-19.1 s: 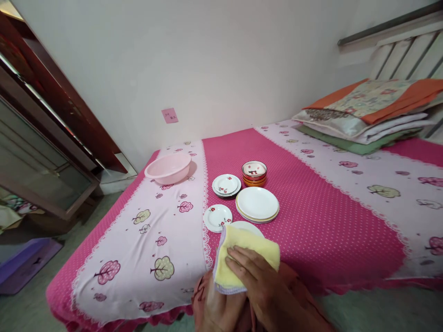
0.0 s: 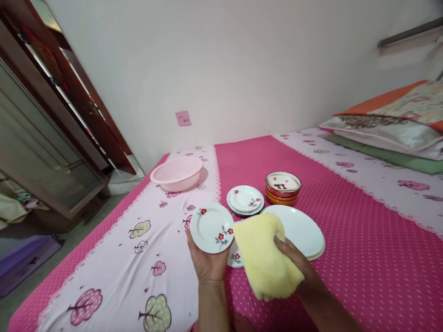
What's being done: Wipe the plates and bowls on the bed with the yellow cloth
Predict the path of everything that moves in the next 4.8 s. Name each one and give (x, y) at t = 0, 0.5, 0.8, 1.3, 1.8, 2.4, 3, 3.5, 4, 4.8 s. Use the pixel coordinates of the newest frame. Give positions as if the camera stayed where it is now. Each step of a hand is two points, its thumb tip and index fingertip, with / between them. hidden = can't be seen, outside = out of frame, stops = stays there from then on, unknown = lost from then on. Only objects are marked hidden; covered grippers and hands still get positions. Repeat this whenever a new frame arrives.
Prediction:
yellow cloth: (266, 255) (277, 233) (252, 235) (244, 217) (223, 249) (238, 228) (250, 231) (258, 223) (245, 219) (227, 244)
small white plate with red flowers: (212, 228) (227, 228) (234, 230) (234, 237) (214, 225) (220, 230) (229, 216) (226, 224) (239, 233) hidden
left hand: (190, 228)/(201, 213) (205, 223)/(218, 212) (218, 222)/(235, 214) (220, 226)/(233, 213) (202, 231)/(215, 228) (204, 229)/(220, 217) (218, 220)/(219, 212) (215, 228)/(215, 216) (238, 232)/(239, 220) unknown
right hand: (273, 234)/(262, 230) (274, 246)/(276, 226) (250, 254)/(241, 232) (241, 233)/(228, 212) (222, 265)/(206, 247) (235, 241)/(222, 227) (242, 229)/(241, 215) (255, 215)/(253, 210) (250, 234)/(236, 217) (224, 257)/(210, 243)

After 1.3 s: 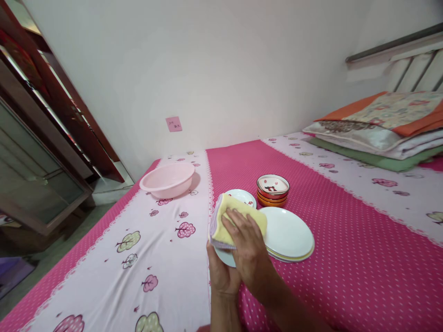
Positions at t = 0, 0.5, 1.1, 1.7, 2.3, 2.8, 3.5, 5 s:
yellow cloth: (237, 222) (218, 257) (232, 234) (244, 236) (251, 227) (238, 224) (221, 251) (227, 238)
small white plate with red flowers: (228, 243) (208, 233) (214, 238) (223, 222) (220, 231) (233, 239) hidden (216, 221)
left hand: (214, 233)/(226, 219) (196, 240)/(209, 235) (198, 237)/(213, 224) (212, 227)/(212, 219) (209, 236)/(208, 223) (231, 238)/(232, 225) unknown
right hand: (235, 239)/(221, 218) (217, 274)/(199, 257) (229, 248)/(216, 234) (236, 235)/(234, 220) (248, 220)/(246, 214) (244, 240)/(229, 223) (218, 266)/(204, 252) (225, 248)/(210, 235)

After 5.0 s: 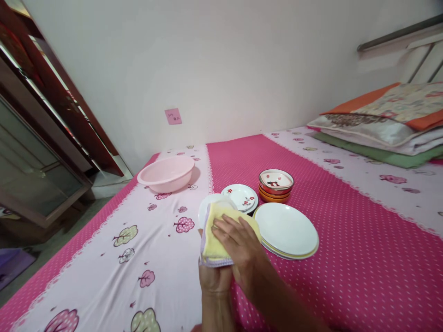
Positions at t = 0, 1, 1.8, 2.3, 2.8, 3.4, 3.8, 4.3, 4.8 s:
yellow cloth: (227, 234) (229, 242) (245, 222) (222, 246) (247, 227) (262, 228) (240, 219) (235, 223) (238, 239)
small white plate with red flowers: (216, 216) (219, 218) (222, 222) (219, 223) (237, 239) (233, 226) (229, 221) (221, 227) (213, 224)
left hand: (209, 233)/(215, 216) (203, 233)/(218, 222) (203, 225)/(214, 211) (207, 229)/(225, 225) (235, 227)/(243, 225) (222, 226)/(228, 218) (212, 218)/(220, 210) (212, 230)/(215, 215) (194, 229)/(213, 216)
right hand: (225, 245)/(209, 231) (223, 257)/(210, 243) (254, 232)/(239, 226) (227, 253)/(214, 251) (255, 225)/(239, 211) (251, 213)/(248, 211) (241, 226)/(238, 218) (232, 236)/(217, 217) (237, 248)/(222, 247)

